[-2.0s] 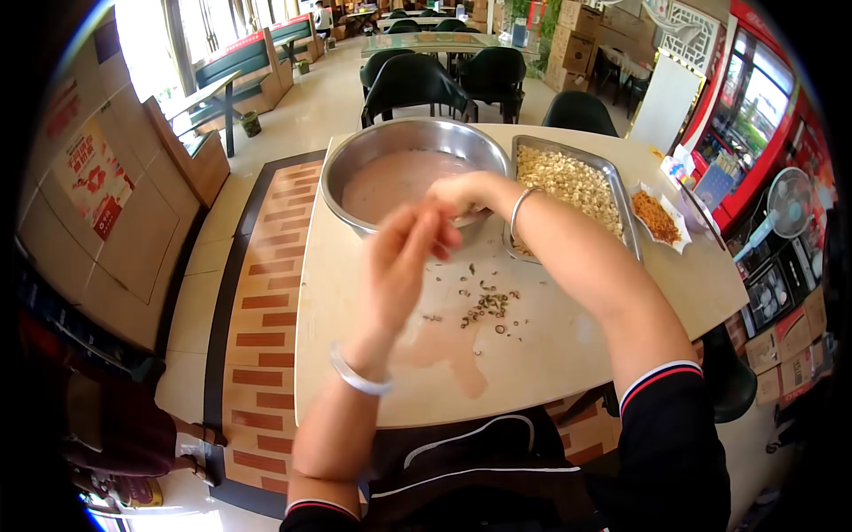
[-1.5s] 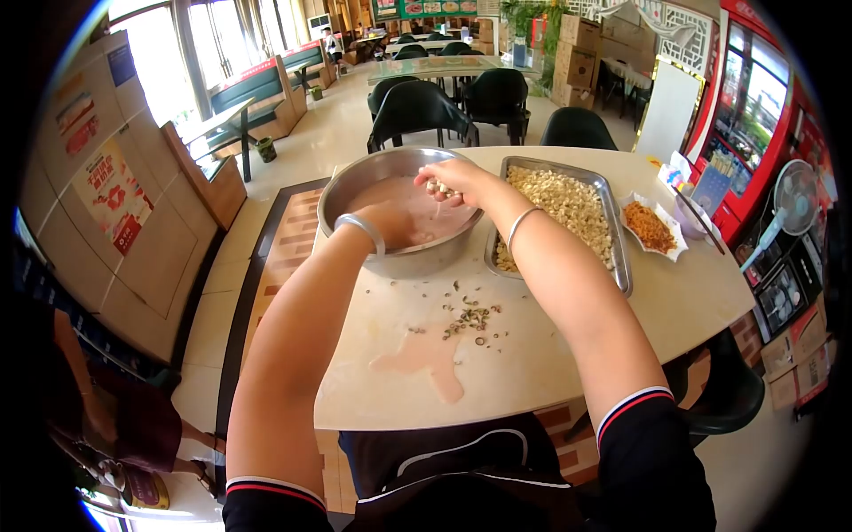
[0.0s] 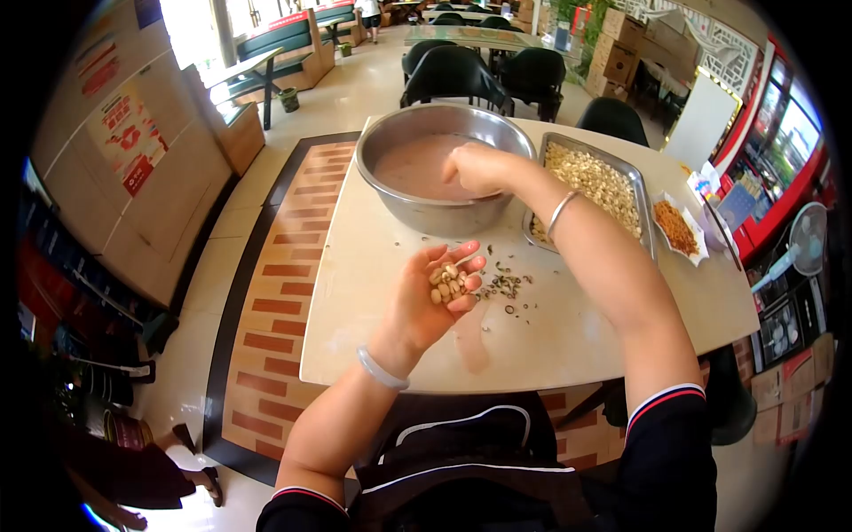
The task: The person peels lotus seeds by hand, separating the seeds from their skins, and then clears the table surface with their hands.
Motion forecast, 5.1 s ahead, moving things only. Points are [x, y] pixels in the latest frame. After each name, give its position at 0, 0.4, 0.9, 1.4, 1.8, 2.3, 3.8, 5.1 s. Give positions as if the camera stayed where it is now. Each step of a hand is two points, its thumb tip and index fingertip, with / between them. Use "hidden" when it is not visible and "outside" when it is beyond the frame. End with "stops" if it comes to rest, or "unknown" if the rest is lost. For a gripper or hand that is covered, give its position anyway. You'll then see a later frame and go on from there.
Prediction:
handful of lotus seeds: [447, 283] [480, 274] [471, 270] [476, 276] [467, 259] hidden [475, 279] [466, 263]
left hand: [446, 247]/[471, 247] [478, 235]/[498, 250] [470, 238]/[491, 252] [478, 241]/[496, 257] [495, 251]/[500, 260] [494, 256]/[497, 258] [494, 249]/[504, 262] [495, 259]/[499, 264]
right hand: [468, 179]/[451, 180] [503, 250]/[494, 241] [498, 258]/[493, 250] [502, 269]/[501, 257] [508, 261]/[506, 246] [514, 256]/[508, 233] [509, 263]/[502, 245] [509, 261]/[508, 249]

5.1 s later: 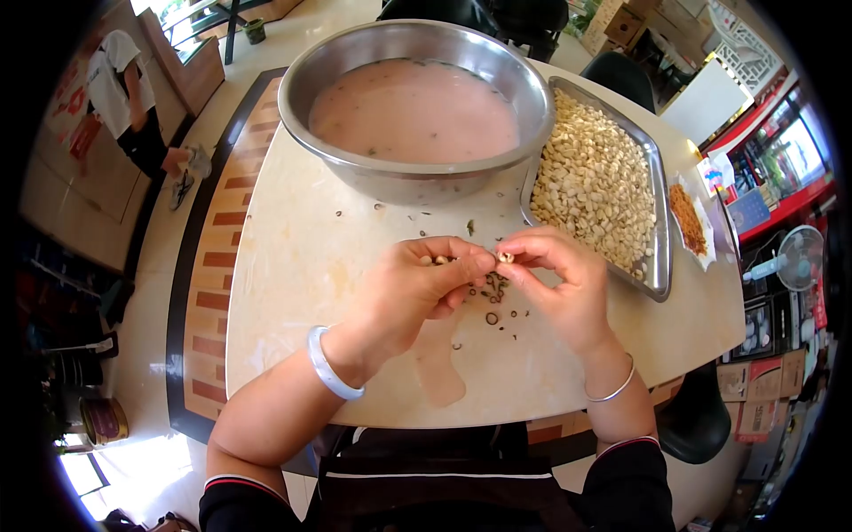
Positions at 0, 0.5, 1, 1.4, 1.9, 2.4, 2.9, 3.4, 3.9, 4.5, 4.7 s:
handful of lotus seeds: [437, 262] [446, 280] [436, 263] [437, 262] [426, 253] [435, 261] [448, 284] [452, 282] [459, 291] [442, 266] [442, 265]
single pale lotus seed: hidden hidden hidden hidden hidden hidden hidden hidden [486, 253] [500, 256] [504, 259]
left hand: [484, 261]/[489, 265] [449, 211]/[487, 249] [482, 249]/[490, 267] [490, 266]/[492, 271] [472, 249]/[479, 257] [479, 252]/[488, 270] [441, 212]/[484, 250] [448, 211]/[496, 251] [463, 216]/[504, 263] [491, 258]/[500, 266] [495, 258]/[504, 267]
right hand: [504, 264]/[506, 247] [512, 265]/[509, 239] [509, 261]/[504, 248] [503, 268]/[505, 251] [506, 267]/[507, 250] [510, 268]/[504, 254] [476, 290]/[475, 270] [490, 274]/[489, 260] [491, 270]/[493, 250] [505, 263]/[508, 244] [509, 264]/[506, 251]

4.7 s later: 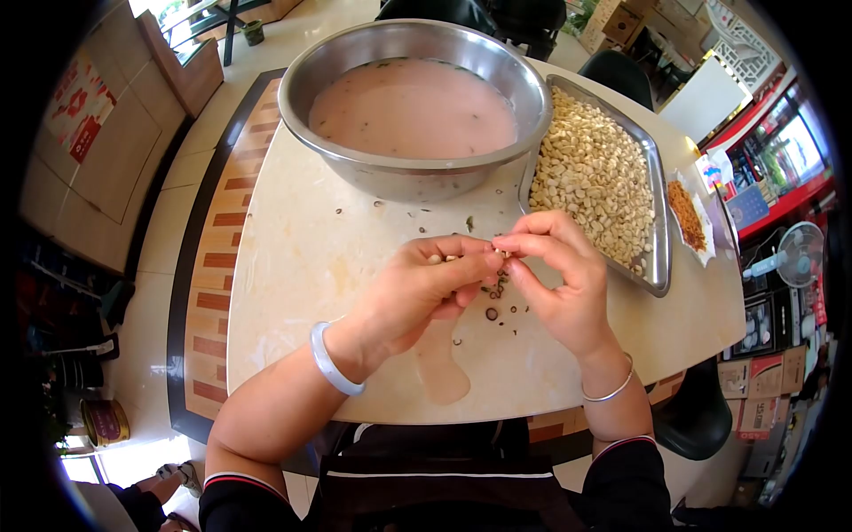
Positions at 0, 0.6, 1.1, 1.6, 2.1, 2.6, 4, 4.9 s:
handful of lotus seeds: [442, 259] [442, 259] [435, 255] [430, 252] [445, 270] [447, 279] [430, 251] hidden
left hand: [494, 252]/[503, 261] [491, 257]/[494, 274] [486, 247]/[494, 274] [478, 246]/[491, 263] [467, 219]/[484, 255] [441, 194]/[500, 252] [481, 240]/[493, 245] [453, 228]/[465, 234]
right hand: [508, 258]/[505, 244] [510, 266]/[508, 250] [512, 269]/[510, 256] [503, 271]/[503, 246] [588, 198]/[590, 179] [515, 251]/[517, 238] [499, 263]/[494, 259] [479, 247]/[477, 241]

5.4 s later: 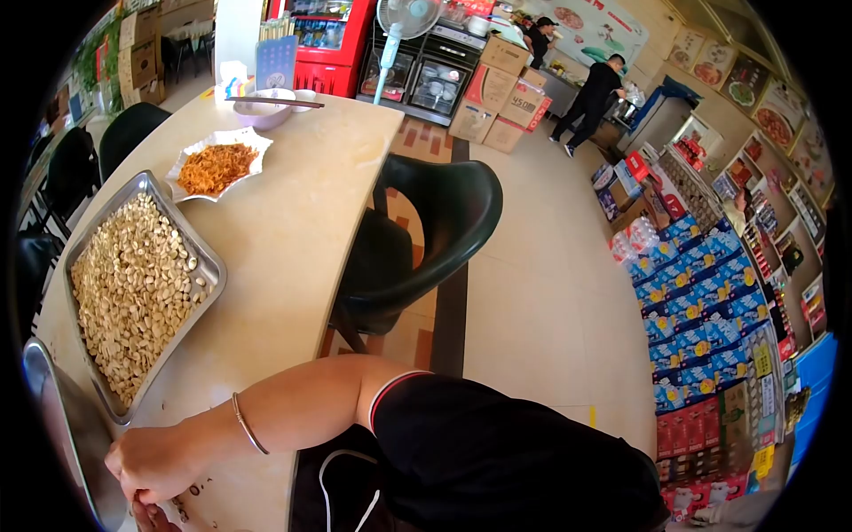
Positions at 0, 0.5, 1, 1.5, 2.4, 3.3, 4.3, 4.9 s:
handful of lotus seeds: hidden hidden hidden hidden [171, 529] outside hidden outside
single pale lotus seed: hidden hidden [121, 483] [136, 494] hidden hidden hidden hidden
left hand: [136, 502]/[134, 481] [135, 503]/[142, 503] [132, 518]/[134, 499] [136, 509]/[150, 495] unknown
right hand: [146, 501]/[145, 503] [146, 502]/[144, 507] [127, 489]/[121, 489] [137, 501]/[128, 496] [121, 492]/[104, 482] [139, 498]/[127, 497] [131, 499]/[120, 495] [147, 503]/[135, 505]

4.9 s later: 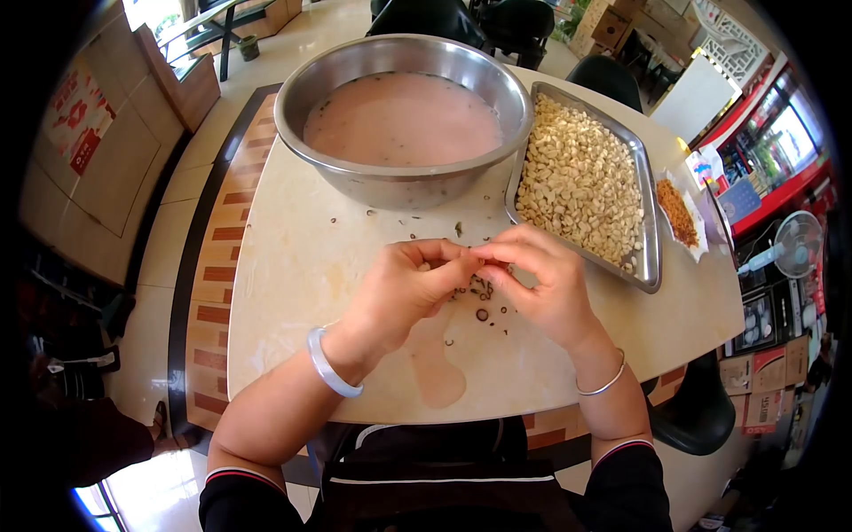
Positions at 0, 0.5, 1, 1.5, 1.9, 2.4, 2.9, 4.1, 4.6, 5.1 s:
handful of lotus seeds: [426, 267] [434, 276] [441, 285] [438, 286] [436, 287] [433, 297] hidden [443, 296] [443, 297] hidden
left hand: [475, 260]/[475, 269] [466, 250]/[478, 264] [434, 209]/[475, 241] [472, 256]/[479, 263] [454, 222]/[484, 254] [423, 202]/[483, 252] [478, 252]/[478, 270] [446, 219]/[493, 262] [461, 252]/[489, 257] [477, 254]/[479, 259]
right hand: [488, 267]/[481, 250] [488, 267]/[486, 249] [476, 270]/[475, 258] [487, 263]/[486, 250] [526, 233]/[524, 213] [450, 287]/[451, 276] [492, 264]/[488, 250] [488, 261]/[485, 251] [481, 279]/[471, 253] [491, 266]/[485, 246]

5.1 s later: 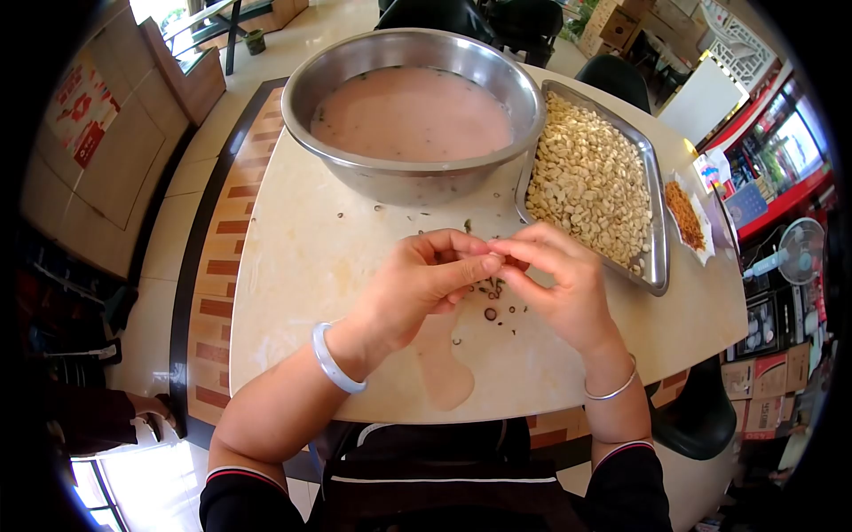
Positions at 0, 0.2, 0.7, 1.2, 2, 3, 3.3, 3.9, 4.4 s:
single pale lotus seed: hidden [497, 263] [500, 254] [581, 196] hidden hidden hidden hidden hidden
single pale lotus seed: hidden hidden hidden hidden [479, 247] [489, 240] [492, 251] [495, 256] hidden
left hand: [488, 253]/[489, 258] [481, 247]/[487, 259] [484, 253]/[490, 261] [452, 213]/[485, 249] [450, 211]/[474, 247] [479, 242]/[492, 240] [491, 255]/[495, 247] [480, 248]/[489, 264] [442, 220]/[479, 230]
right hand: [502, 266]/[497, 245] [500, 269]/[495, 251] [499, 263]/[497, 246] [570, 210]/[576, 186] [476, 263]/[482, 239] [496, 251]/[508, 244] [496, 258]/[508, 256] [498, 269]/[495, 239] [572, 196]/[577, 175]

